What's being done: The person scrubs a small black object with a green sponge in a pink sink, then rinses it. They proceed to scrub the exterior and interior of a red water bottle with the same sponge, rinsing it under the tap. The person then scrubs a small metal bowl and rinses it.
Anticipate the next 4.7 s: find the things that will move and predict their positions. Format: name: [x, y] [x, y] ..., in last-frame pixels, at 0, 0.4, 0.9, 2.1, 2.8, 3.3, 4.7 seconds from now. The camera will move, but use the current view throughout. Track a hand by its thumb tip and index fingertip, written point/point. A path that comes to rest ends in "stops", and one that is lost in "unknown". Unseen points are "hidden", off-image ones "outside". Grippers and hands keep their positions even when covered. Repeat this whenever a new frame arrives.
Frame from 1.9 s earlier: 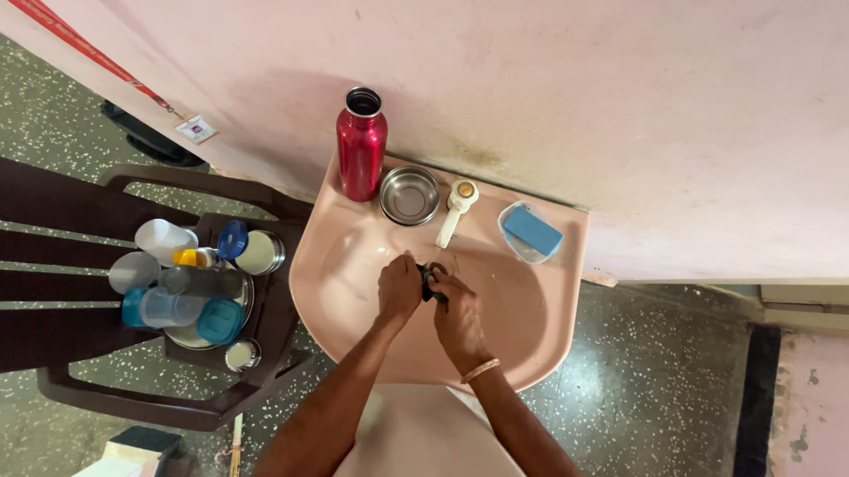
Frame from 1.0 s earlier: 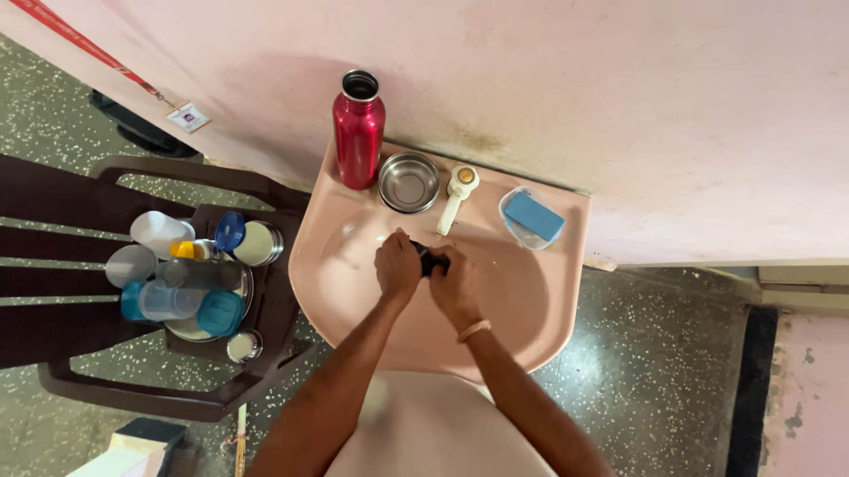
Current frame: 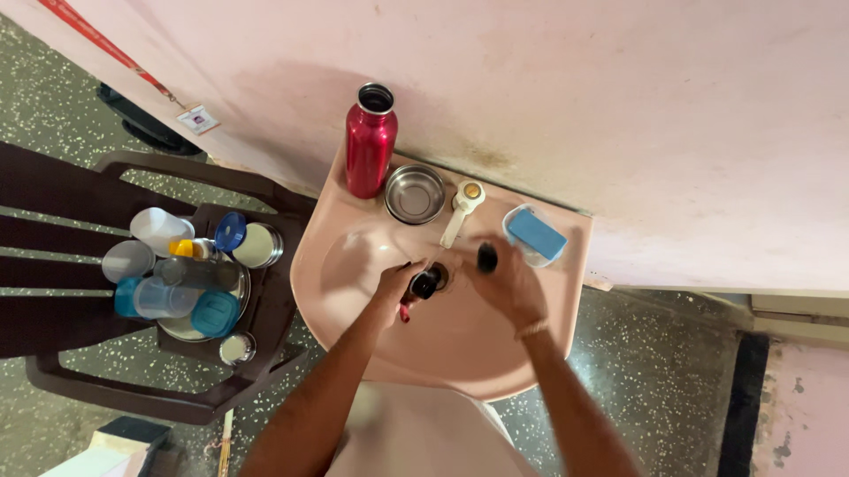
black bottle cap with red strap: [423, 284] [422, 282] [428, 296] [424, 277] [422, 270] [423, 279] [413, 269]
dark green scrub sponge: [487, 257] [471, 190] [485, 232] [436, 287] [446, 272] [454, 280] [408, 294]
left hand: [425, 260]/[422, 277] [424, 266]/[427, 268] [428, 290]/[433, 293] [424, 261]/[417, 279] [414, 240]/[411, 259] [434, 265]/[427, 255] [414, 248]/[414, 262]
right hand: [464, 269]/[476, 248] [465, 205]/[482, 188] [481, 206]/[476, 228] [437, 303]/[435, 285] [440, 279]/[445, 267] [449, 277]/[445, 272] [408, 301]/[409, 287]

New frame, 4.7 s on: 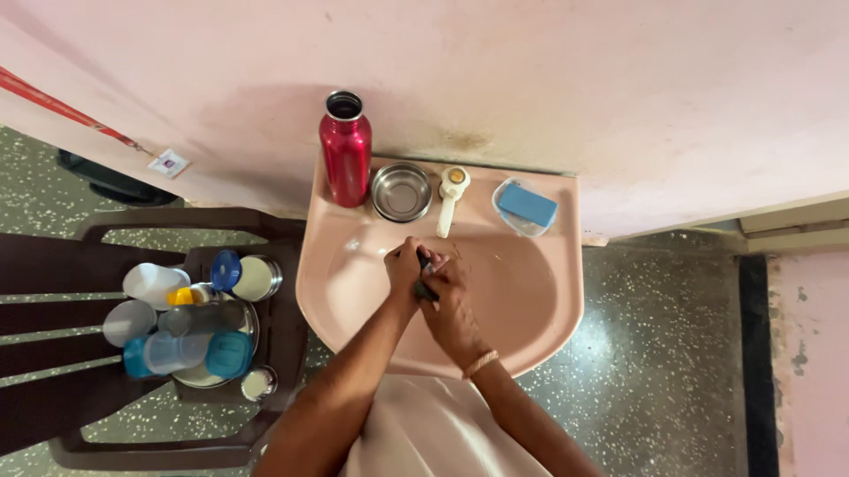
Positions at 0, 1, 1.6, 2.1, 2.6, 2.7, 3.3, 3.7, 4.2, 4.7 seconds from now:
dark green scrub sponge: [424, 288] [431, 286] [445, 262] [447, 262] [426, 284] [433, 273] [429, 272] [430, 274] [447, 276] [422, 285]
right hand: [426, 294]/[423, 280] [431, 292]/[427, 277] [438, 269]/[445, 259] [445, 266]/[448, 255] [427, 286]/[426, 266] [427, 282]/[425, 264] [425, 279]/[423, 264] [436, 275]/[431, 260] [440, 280]/[443, 268] [430, 285]/[420, 268]

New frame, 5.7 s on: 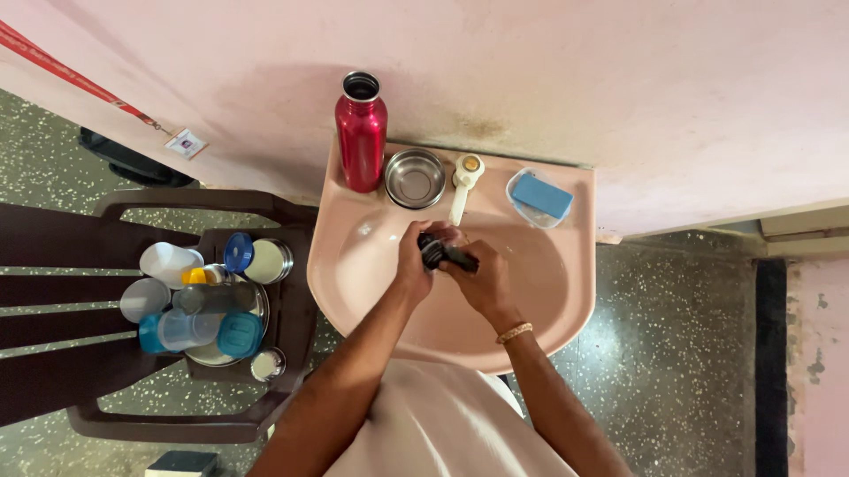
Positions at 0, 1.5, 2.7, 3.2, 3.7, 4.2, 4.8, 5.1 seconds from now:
black bottle cap with red strap: [430, 250] [425, 251] [438, 240] [439, 255] [438, 255] [441, 254] [443, 261] [431, 239]
dark green scrub sponge: [460, 258] [476, 253] [453, 245] [446, 271] [461, 258] [448, 264] [447, 277] [454, 254]
left hand: [424, 219]/[445, 222] [402, 228]/[419, 236] [430, 202]/[431, 216] [434, 217]/[439, 232] [445, 227]/[441, 240] [436, 231]/[438, 246] [450, 246]/[442, 264] [444, 232]/[442, 236]
right hand: [445, 264]/[454, 252] [465, 258]/[466, 255] [468, 257]/[467, 267] [465, 293]/[451, 263] [453, 259]/[456, 271] [443, 283]/[442, 285] [438, 297]/[453, 300] [477, 246]/[481, 273]

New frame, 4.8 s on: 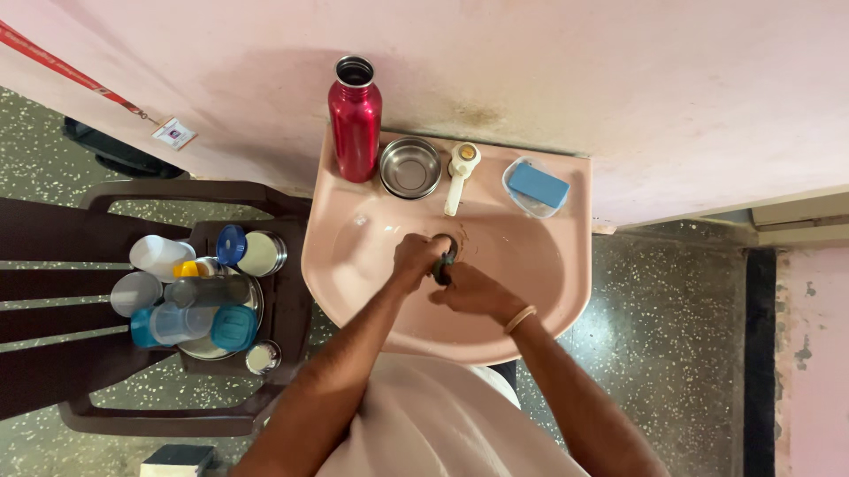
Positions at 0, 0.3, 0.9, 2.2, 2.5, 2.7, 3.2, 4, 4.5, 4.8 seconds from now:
black bottle cap with red strap: [439, 257] [427, 234] [431, 257] [439, 265] [438, 266] [442, 260] [437, 249] [429, 263] [423, 266] [421, 273]
dark green scrub sponge: [443, 272] [449, 248] [443, 277] [475, 263] [451, 276] [452, 267] [445, 254] [458, 272] [479, 279] [468, 273]
left hand: [446, 241]/[439, 259] [439, 227]/[438, 231] [426, 224]/[428, 239] [429, 240]/[438, 258] [424, 247]/[427, 244] [435, 249]/[437, 239] [424, 232]/[427, 223] [421, 242]/[422, 255] [415, 244]/[431, 266] [408, 252]/[429, 267]
right hand: [435, 292]/[450, 295] [473, 240]/[477, 266] [457, 291]/[446, 270] [471, 267]/[479, 267] [449, 284]/[448, 275] [454, 280]/[452, 277] [451, 271]/[448, 270] [470, 280]/[461, 271] [470, 281]/[468, 286] [457, 281]/[460, 279]

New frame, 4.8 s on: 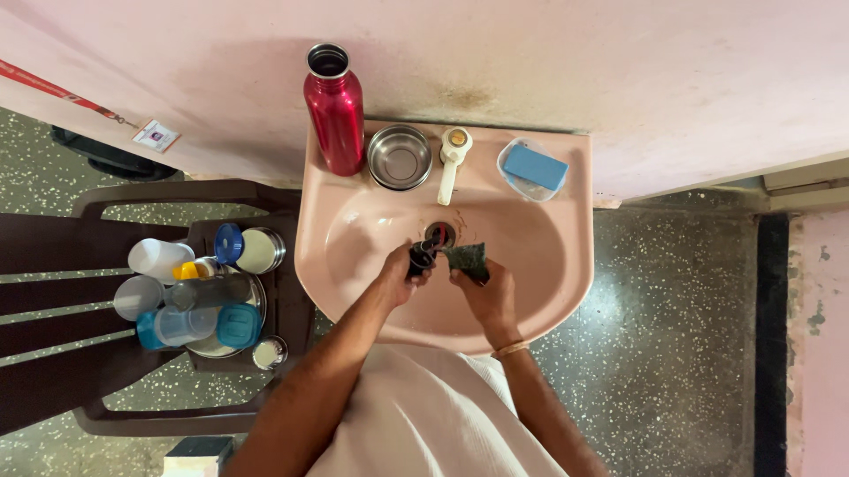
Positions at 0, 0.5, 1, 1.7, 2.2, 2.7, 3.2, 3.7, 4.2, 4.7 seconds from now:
black bottle cap with red strap: [421, 258] [430, 248] [423, 244] [428, 246] [421, 243] [425, 246] [426, 251] [431, 240] [417, 242] [416, 239]
dark green scrub sponge: [468, 260] [457, 262] [437, 249] [443, 253] [452, 251] [443, 252] [433, 252] [445, 238] [437, 243] [435, 254]
left hand: [406, 238]/[429, 253] [409, 230]/[428, 253] [404, 228]/[417, 250] [406, 236]/[417, 255] [403, 224]/[416, 255] [406, 230]/[416, 247] [419, 245]/[417, 258] [422, 228]/[420, 238] [418, 224]/[410, 242] [418, 221]/[415, 230]
right hand: [457, 269]/[460, 266] [454, 269]/[458, 260] [432, 271]/[432, 273] [428, 282]/[431, 261] [449, 260]/[448, 267] [445, 266]/[447, 249] [430, 262]/[435, 251] [452, 250]/[453, 242] [442, 251]/[445, 249] [441, 246]/[434, 262]

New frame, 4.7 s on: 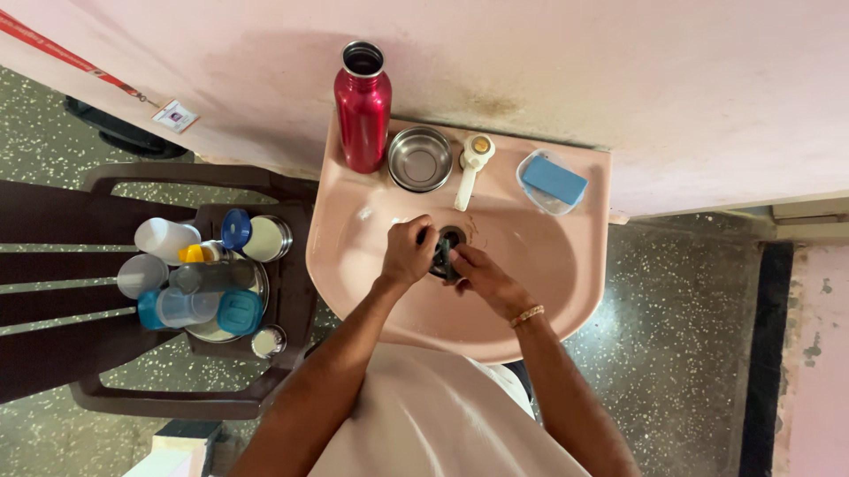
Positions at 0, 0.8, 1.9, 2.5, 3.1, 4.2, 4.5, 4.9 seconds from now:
black bottle cap with red strap: [430, 242] [458, 247] [457, 244] [452, 246] [474, 249] [443, 262] [445, 274] [440, 289]
dark green scrub sponge: [447, 260] [469, 264] [467, 243] [477, 240] [484, 235] [495, 239] [456, 264] [503, 257]
left hand: [433, 225]/[429, 233] [462, 234]/[462, 240] [455, 232]/[447, 236] [435, 231]/[449, 256] [473, 230]/[466, 233] [438, 250]/[458, 261] [432, 236]/[456, 264] [458, 260]/[460, 265]
right hand: [453, 252]/[445, 267] [480, 251]/[461, 261] [472, 241]/[463, 255] [482, 239]/[470, 244] [474, 242]/[473, 249] [496, 244]/[499, 244] [465, 273]/[471, 265] [514, 259]/[503, 254]

